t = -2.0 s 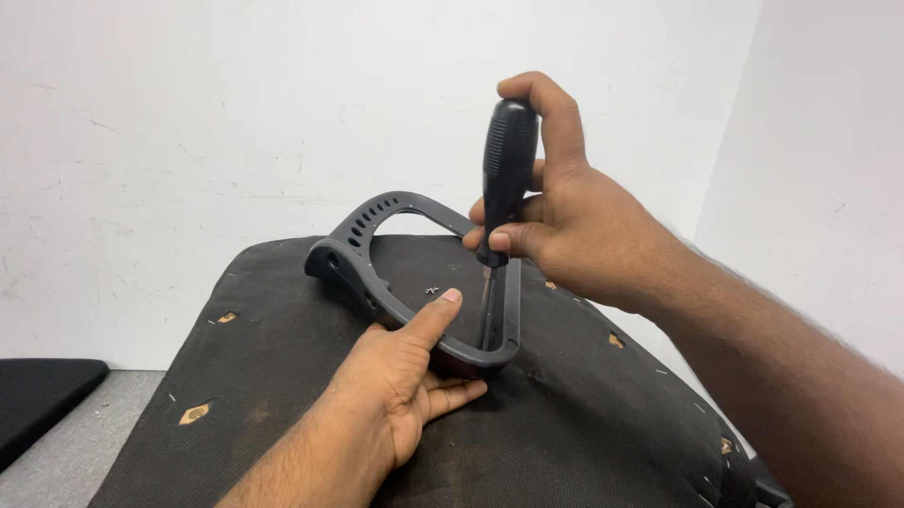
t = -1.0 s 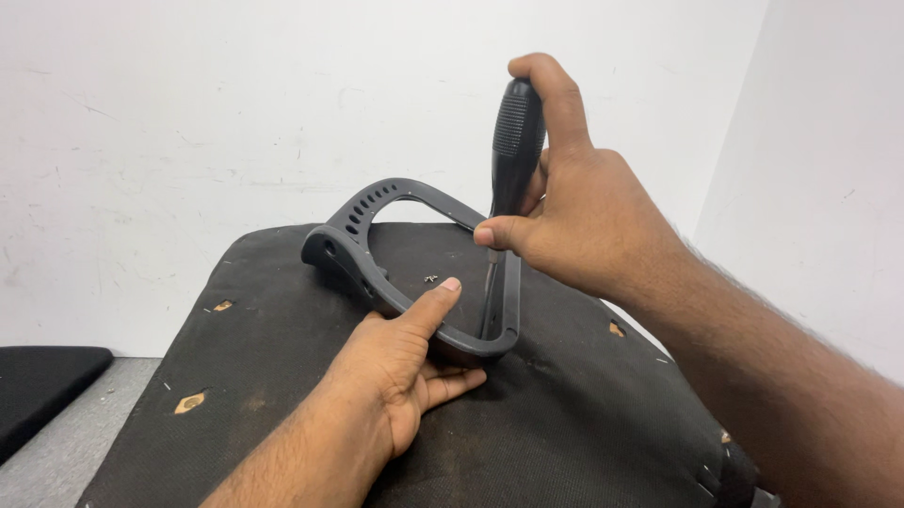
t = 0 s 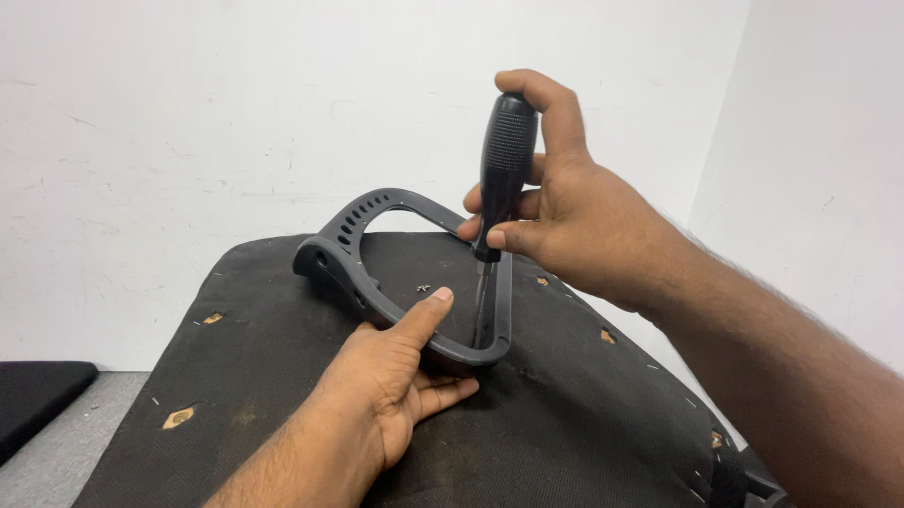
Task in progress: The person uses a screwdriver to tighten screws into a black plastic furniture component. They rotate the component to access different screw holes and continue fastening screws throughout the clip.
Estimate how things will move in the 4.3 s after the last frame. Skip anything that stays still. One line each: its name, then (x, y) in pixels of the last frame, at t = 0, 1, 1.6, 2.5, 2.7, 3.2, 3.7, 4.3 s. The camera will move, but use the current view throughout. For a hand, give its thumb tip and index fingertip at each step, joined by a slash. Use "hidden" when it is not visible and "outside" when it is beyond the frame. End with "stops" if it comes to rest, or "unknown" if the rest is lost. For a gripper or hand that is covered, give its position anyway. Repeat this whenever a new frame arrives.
black-handled screwdriver: (499, 200) (495, 197) (508, 207) (510, 209) (531, 210) (659, 174) (543, 384) (524, 429)
left hand: (438, 288)/(435, 337) (437, 288)/(432, 331) (436, 286)/(431, 335) (434, 290)/(430, 337) (432, 286)/(434, 336) (438, 295)/(429, 334) (398, 250)/(412, 295) (364, 219)/(377, 273)
right hand: (496, 222)/(517, 78) (482, 212)/(508, 73) (498, 213)/(534, 92) (499, 221)/(516, 93) (516, 222)/(554, 104) (653, 155)/(737, 80) (538, 437)/(530, 452) (428, 404)/(423, 386)

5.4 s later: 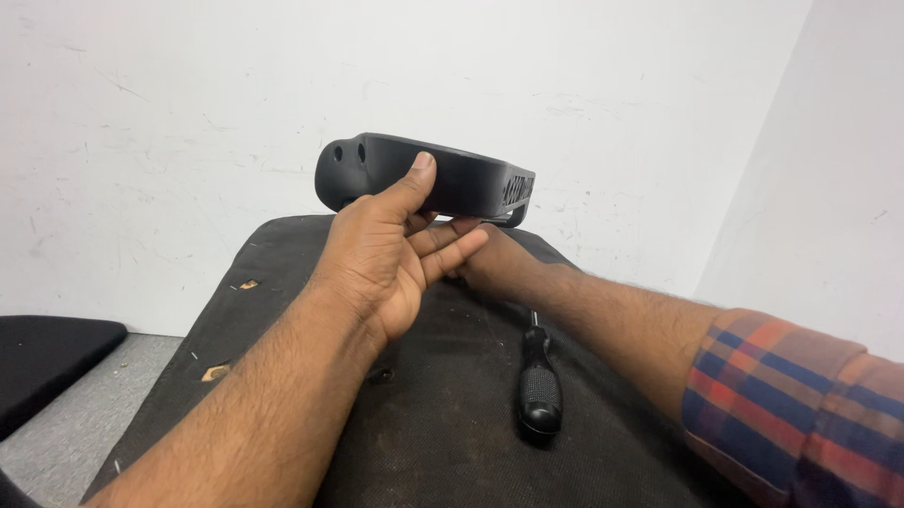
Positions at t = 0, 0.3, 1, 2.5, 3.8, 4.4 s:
black plastic armrest frame: (424, 181) (416, 187) (416, 189) (416, 200) (413, 204) (414, 234)
left hand: (420, 153)/(430, 193) (406, 169)/(419, 204) (402, 174)/(415, 206) (371, 166)/(395, 206) (366, 169)/(397, 210) (376, 194)/(402, 247)
right hand: (444, 255)/(445, 263) (450, 269)/(454, 275) (471, 287)/(471, 282) (478, 277)/(475, 282) (480, 295)/(477, 291) (505, 249)/(510, 243)

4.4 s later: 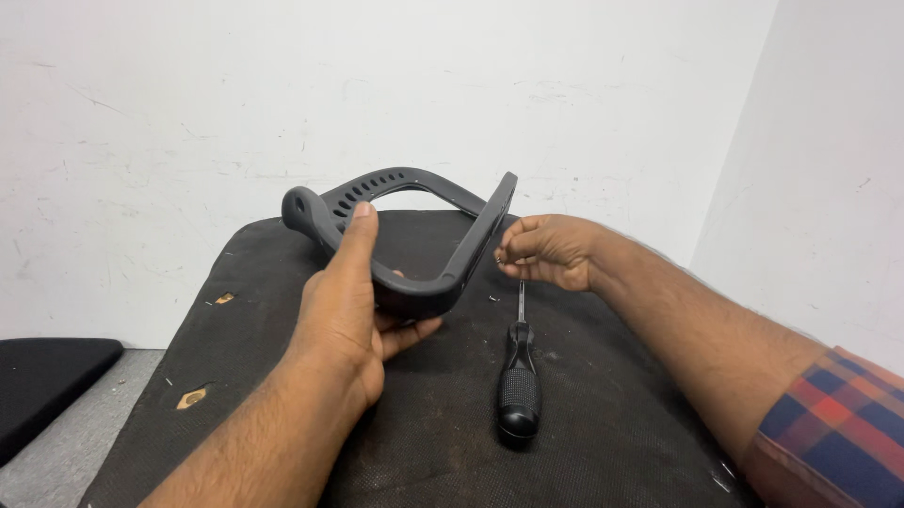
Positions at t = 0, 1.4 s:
left hand: (362, 207)/(393, 256) (375, 268)/(285, 247)
right hand: (500, 251)/(506, 244) (501, 293)/(496, 298)

